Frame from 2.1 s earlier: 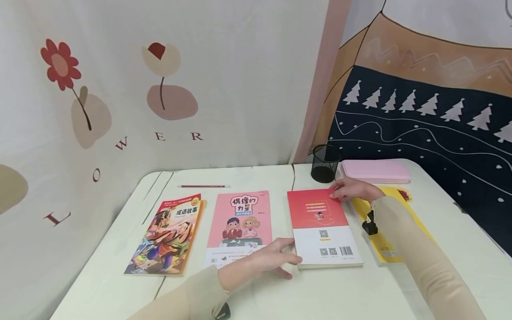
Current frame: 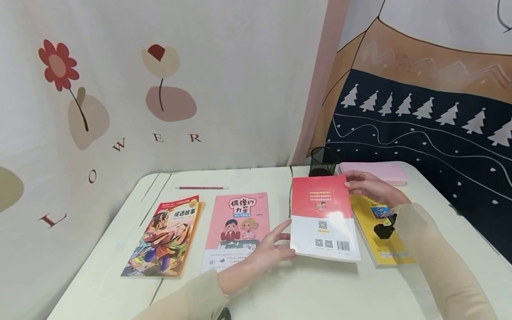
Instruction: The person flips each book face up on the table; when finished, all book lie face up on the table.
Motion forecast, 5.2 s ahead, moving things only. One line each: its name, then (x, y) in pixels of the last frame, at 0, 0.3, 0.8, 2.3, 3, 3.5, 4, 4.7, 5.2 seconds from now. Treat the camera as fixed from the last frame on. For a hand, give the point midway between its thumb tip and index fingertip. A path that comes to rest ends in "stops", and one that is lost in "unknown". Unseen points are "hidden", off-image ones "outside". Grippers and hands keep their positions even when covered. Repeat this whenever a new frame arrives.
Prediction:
red and white book: (323, 217) (328, 214) (329, 212) (315, 212) (313, 211) (312, 215) (312, 219) (309, 227) (309, 227)
left hand: (287, 235) (289, 237) (292, 241) (298, 254) (294, 252) (302, 263) (312, 273) stops
right hand: (335, 180) (338, 172) (336, 167) (330, 162) (324, 163) (315, 166) (302, 174) (291, 188) (299, 181)

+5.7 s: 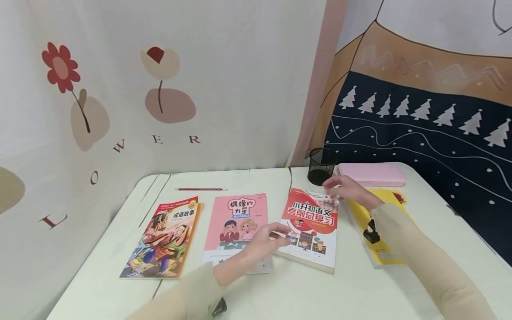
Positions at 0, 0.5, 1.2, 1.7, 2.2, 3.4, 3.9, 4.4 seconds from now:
left hand: (284, 237) (273, 230) (276, 244) (279, 251) (279, 250) (311, 237) (332, 238) (355, 246)
right hand: (317, 190) (329, 202) (321, 200) (317, 198) (317, 198) (378, 192) (386, 192) (384, 191)

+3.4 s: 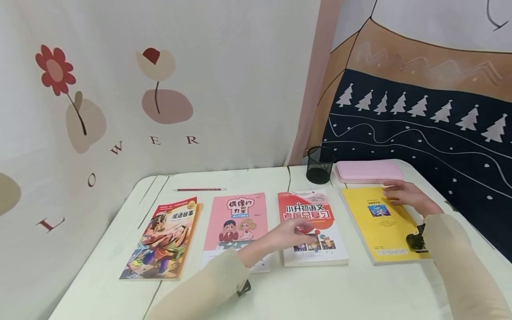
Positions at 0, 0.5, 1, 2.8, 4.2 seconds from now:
yellow book: (387, 223) (387, 223) (387, 223) (388, 222) (391, 213)
left hand: (310, 235) (330, 236) (353, 244) (376, 262) (367, 246)

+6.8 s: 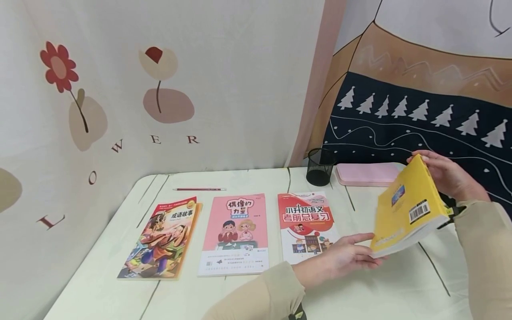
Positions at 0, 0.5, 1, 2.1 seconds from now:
yellow book: (406, 207) (403, 205) (395, 206) (390, 214)
left hand: (371, 245) (381, 257) (374, 248) (364, 237)

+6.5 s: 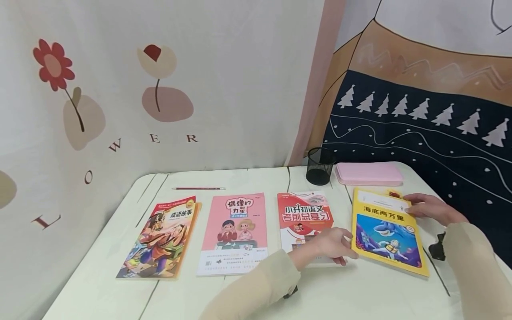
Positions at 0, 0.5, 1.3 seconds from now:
left hand: (350, 248) (360, 261) (364, 265)

